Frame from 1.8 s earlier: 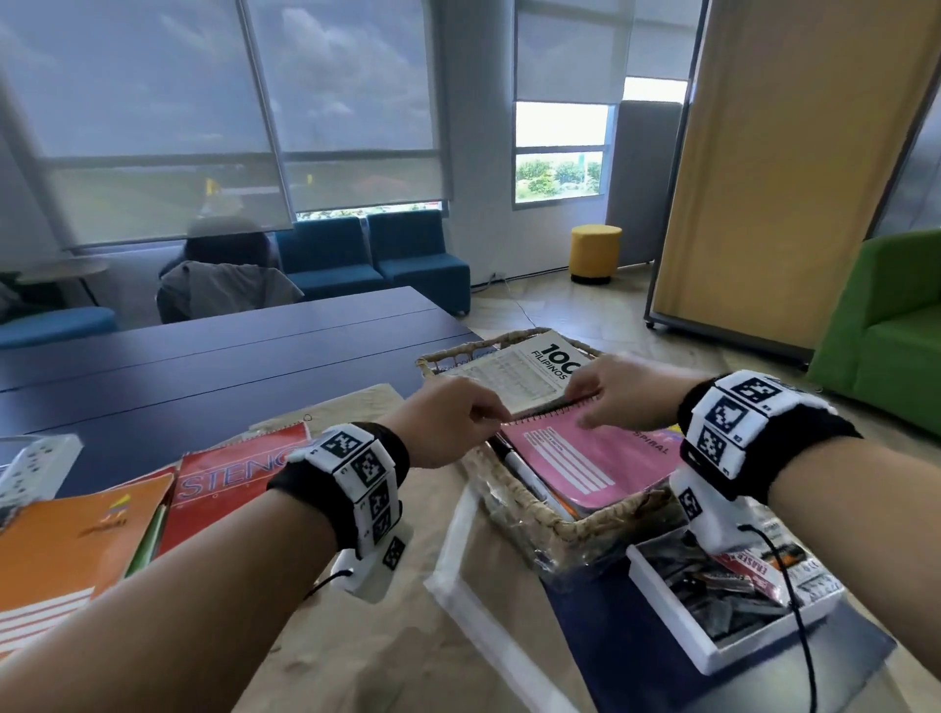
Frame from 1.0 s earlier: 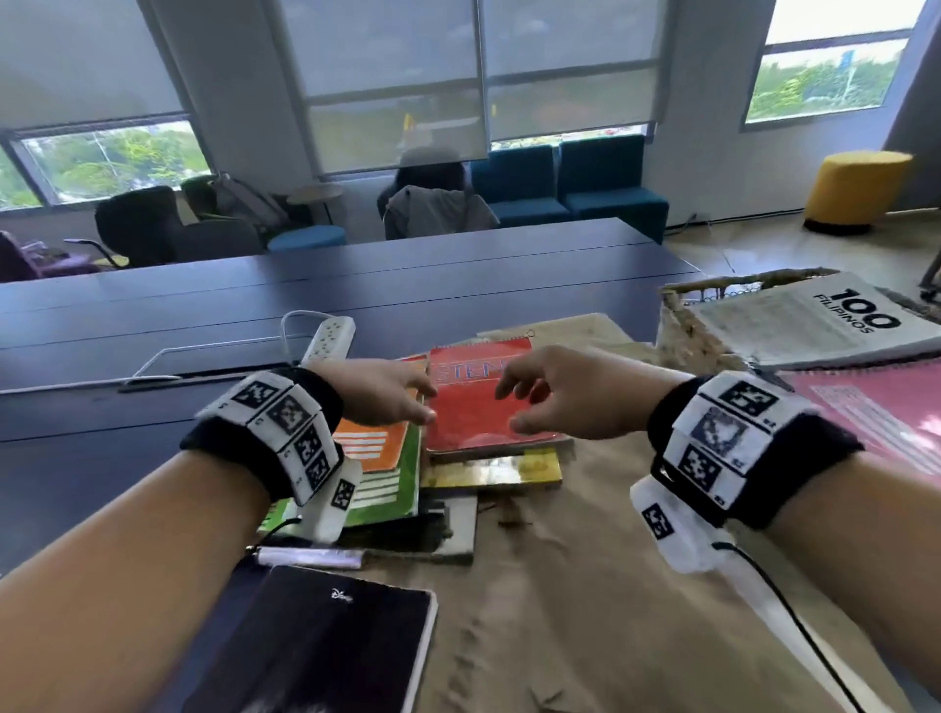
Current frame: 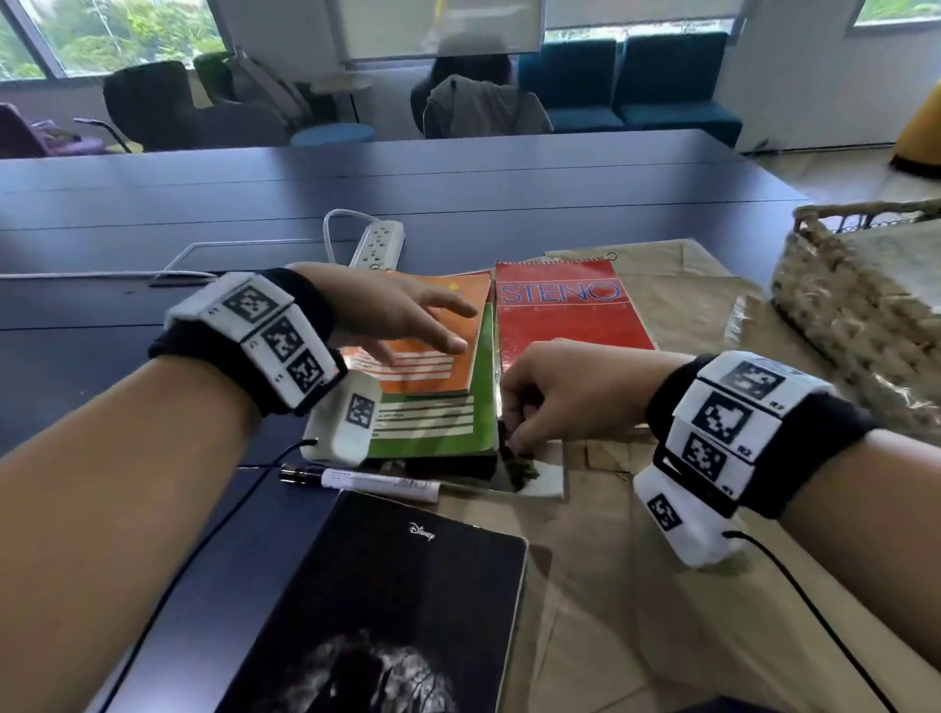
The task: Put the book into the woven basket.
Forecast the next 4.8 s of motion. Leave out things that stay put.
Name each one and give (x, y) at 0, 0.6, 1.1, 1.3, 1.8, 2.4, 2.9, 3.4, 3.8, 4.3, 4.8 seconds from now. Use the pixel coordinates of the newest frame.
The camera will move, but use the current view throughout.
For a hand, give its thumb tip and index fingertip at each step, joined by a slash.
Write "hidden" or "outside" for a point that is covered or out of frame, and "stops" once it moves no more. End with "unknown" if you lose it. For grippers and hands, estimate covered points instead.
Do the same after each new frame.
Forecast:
white marker with black cap: (362, 482) (362, 482) (368, 486) (384, 487) (411, 463) (556, 352) (923, 291) outside outside outside outside
left hand: (463, 350)/(479, 318) (444, 489)/(438, 464) (441, 493)/(433, 481) (463, 497)/(456, 487) (483, 442)/(472, 440) (626, 278)/(621, 293) (899, 233)/outside outside outside outside outside
right hand: (508, 443)/(518, 432) (517, 435)/(523, 428) (517, 441)/(523, 432) (523, 445)/(524, 436) (529, 444)/(533, 436) (629, 401)/(640, 394) outside outside outside outside outside

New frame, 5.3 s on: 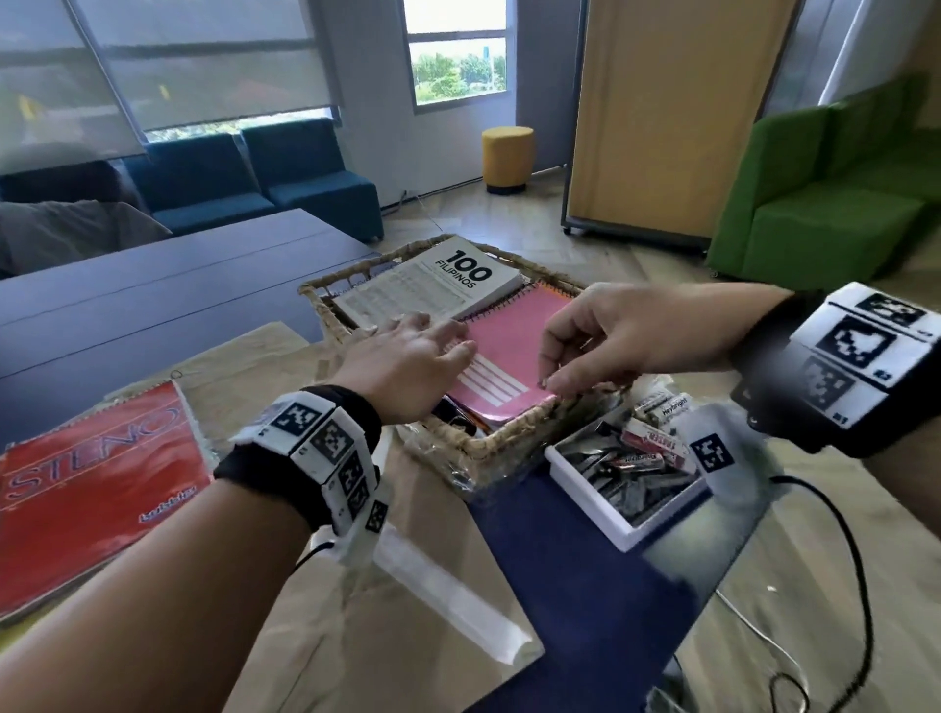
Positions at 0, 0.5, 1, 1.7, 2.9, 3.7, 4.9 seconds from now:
red steno pad: (91, 492) (91, 492) (91, 492) (91, 492) (130, 468) (157, 453) (264, 232)
left hand: (472, 341)/(470, 327) (472, 345)/(468, 326) (467, 341)/(464, 325) (145, 384)/(156, 356) (39, 531)/(22, 489) outside outside
right hand: (546, 390)/(549, 389) (589, 441)/(592, 430) (498, 387)/(509, 385) (201, 387)/(197, 374) (127, 491)/(171, 452) (151, 475)/(194, 438) (293, 214)/(303, 178)

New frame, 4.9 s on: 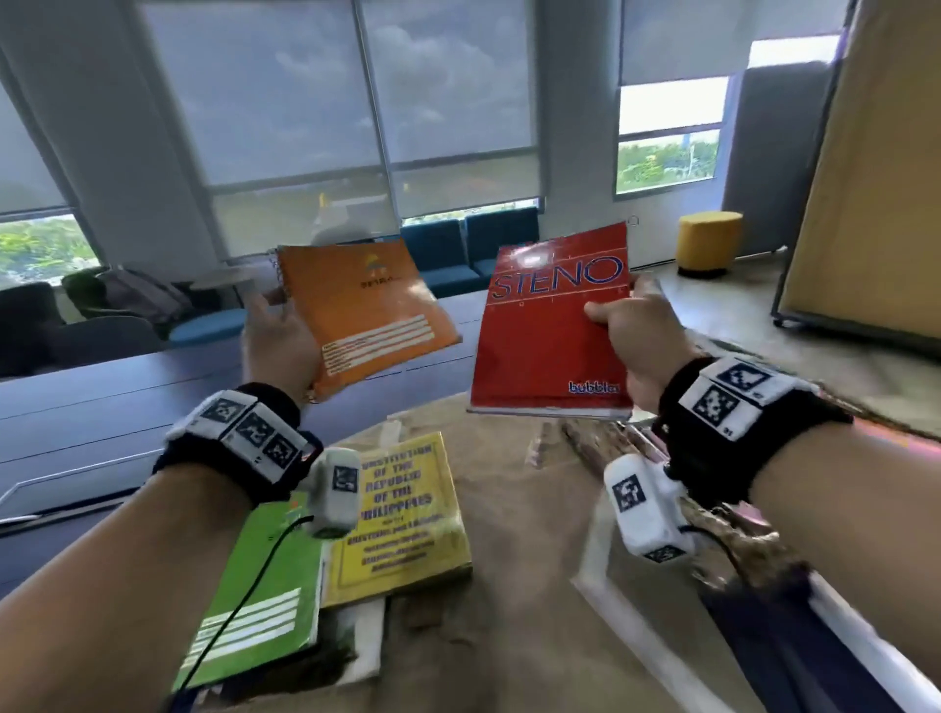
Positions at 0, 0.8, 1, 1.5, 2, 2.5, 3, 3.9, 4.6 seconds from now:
red steno pad: (556, 323) (812, 428) (804, 447) (796, 454) (772, 434) stops
orange spiral notebook: (368, 313) (681, 353) (670, 369) (676, 368) (699, 335) (677, 351) (672, 383) (665, 376) (665, 376)
left hand: (288, 296)/(296, 298) (597, 356)/(605, 353) (590, 365)/(598, 367) (602, 365)/(601, 355) (618, 297)/(633, 279) (602, 300)/(618, 287) (664, 420)/(642, 377) (626, 405)/(613, 390) (338, 448)/(324, 436)
right hand: (584, 313)/(597, 287) (828, 431)/(825, 399) (822, 433)/(879, 462) (746, 489)/(712, 439) (761, 403)/(765, 389) (748, 343)/(747, 319) (707, 418)/(675, 386) (675, 386)/(642, 361) (423, 449)/(413, 424)

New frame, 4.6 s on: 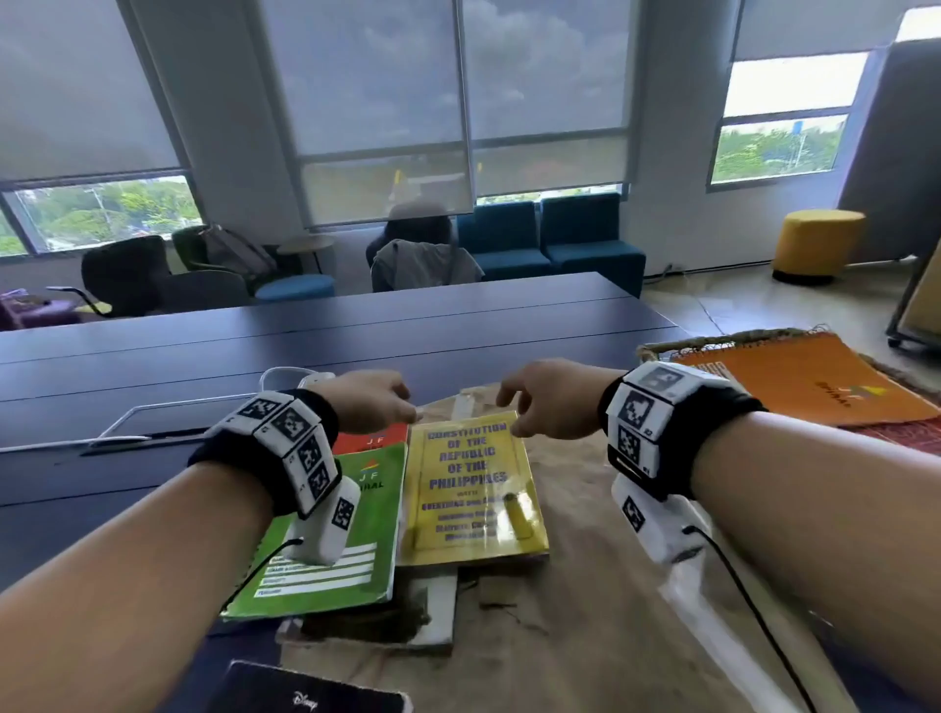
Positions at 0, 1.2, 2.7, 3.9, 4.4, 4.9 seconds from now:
green spiral notebook: (338, 529) (348, 533) (380, 472) (751, 284) (854, 295) (872, 267)
yellow Constitution book: (470, 490) (483, 496) (506, 493) (914, 466) (865, 488) (865, 488)
left hand: (423, 413)/(408, 400) (384, 509)/(350, 440) (352, 415)/(353, 417) (701, 186)/(704, 183) (821, 178)/(829, 178) (757, 266)/(752, 249)
right hand: (510, 426)/(500, 399) (469, 485)/(478, 422) (548, 416)/(555, 415) outside outside/(932, 243) outside

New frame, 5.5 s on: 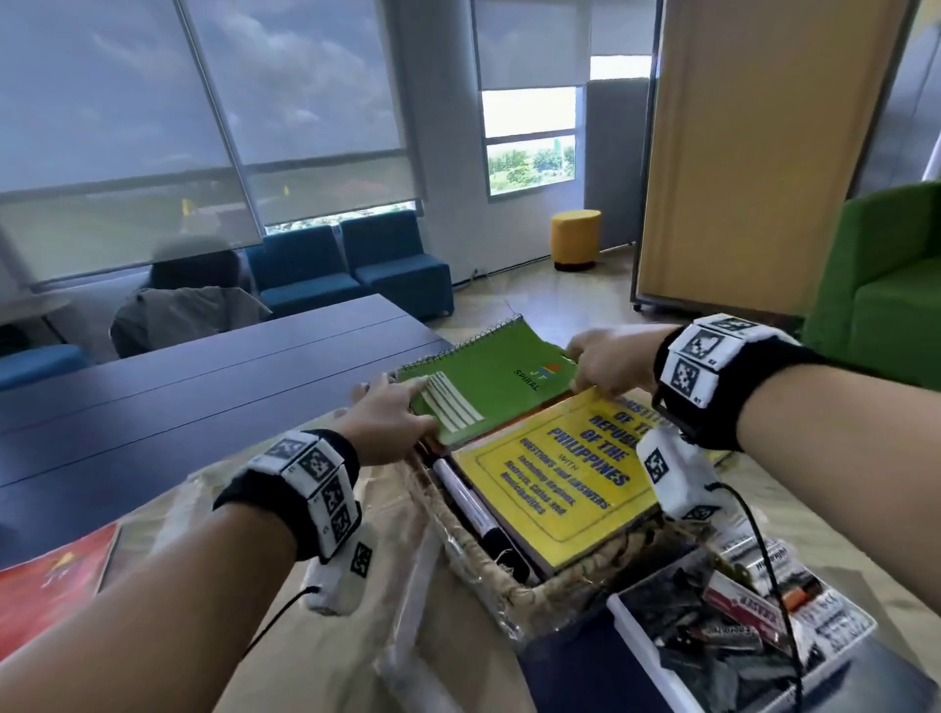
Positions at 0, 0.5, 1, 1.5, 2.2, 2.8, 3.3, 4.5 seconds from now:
green spiral notebook: (488, 382) (490, 385) (530, 375) stops
red spiral notebook: (51, 591) (51, 591) (51, 591) (51, 591) outside outside (7, 641) (49, 406)
left hand: (445, 417)/(428, 382) (421, 417)/(426, 386) (385, 454)/(383, 473) (133, 471)/(154, 462) (8, 661)/outside outside outside outside
right hand: (574, 384)/(569, 376) (568, 401)/(555, 385) (497, 371)/(476, 349) (184, 455)/(187, 429) (107, 657)/(164, 564) (92, 663)/(169, 585) (101, 662)/(174, 575) (267, 414)/(263, 412)

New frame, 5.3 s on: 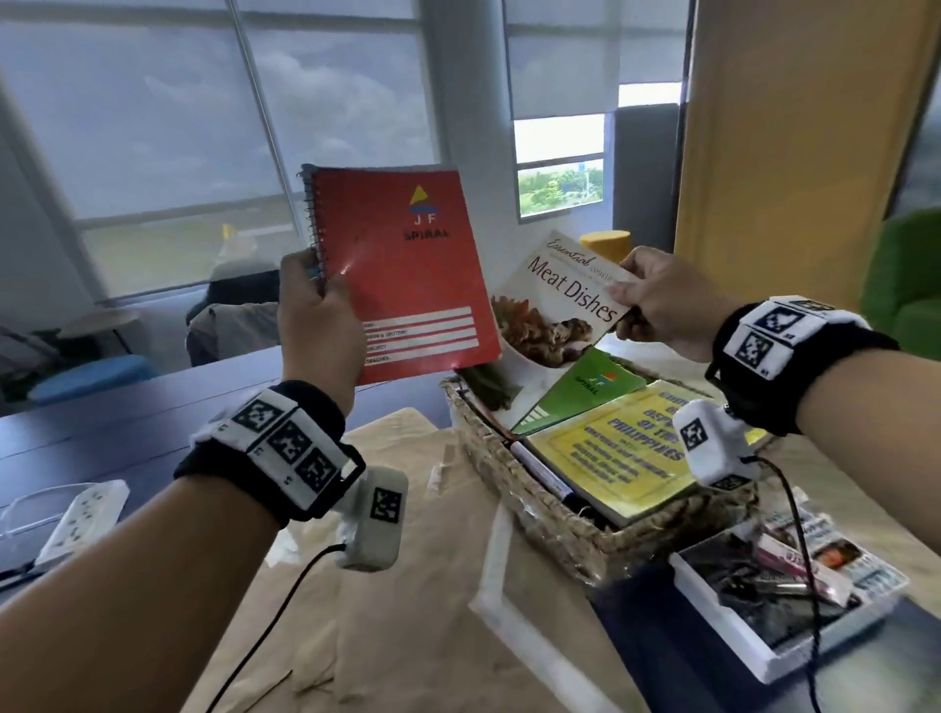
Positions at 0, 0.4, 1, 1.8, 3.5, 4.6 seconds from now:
Meat Dishes cookbook: (541, 323) (555, 347) (564, 383) (578, 372) stops
red spiral notebook: (400, 273) (400, 290) (455, 322) (501, 326) (644, 445) (628, 447)
left hand: (338, 274)/(341, 244) (344, 299)/(339, 278) (398, 314)/(399, 297) (448, 310)/(455, 299) (564, 410)/(573, 394) (547, 428)/(541, 423)
right hand: (610, 285)/(615, 285) (623, 305)/(629, 301) (622, 381)/(618, 359) (651, 428)/(651, 411) (718, 377)/(726, 392) (622, 428)/(607, 389)

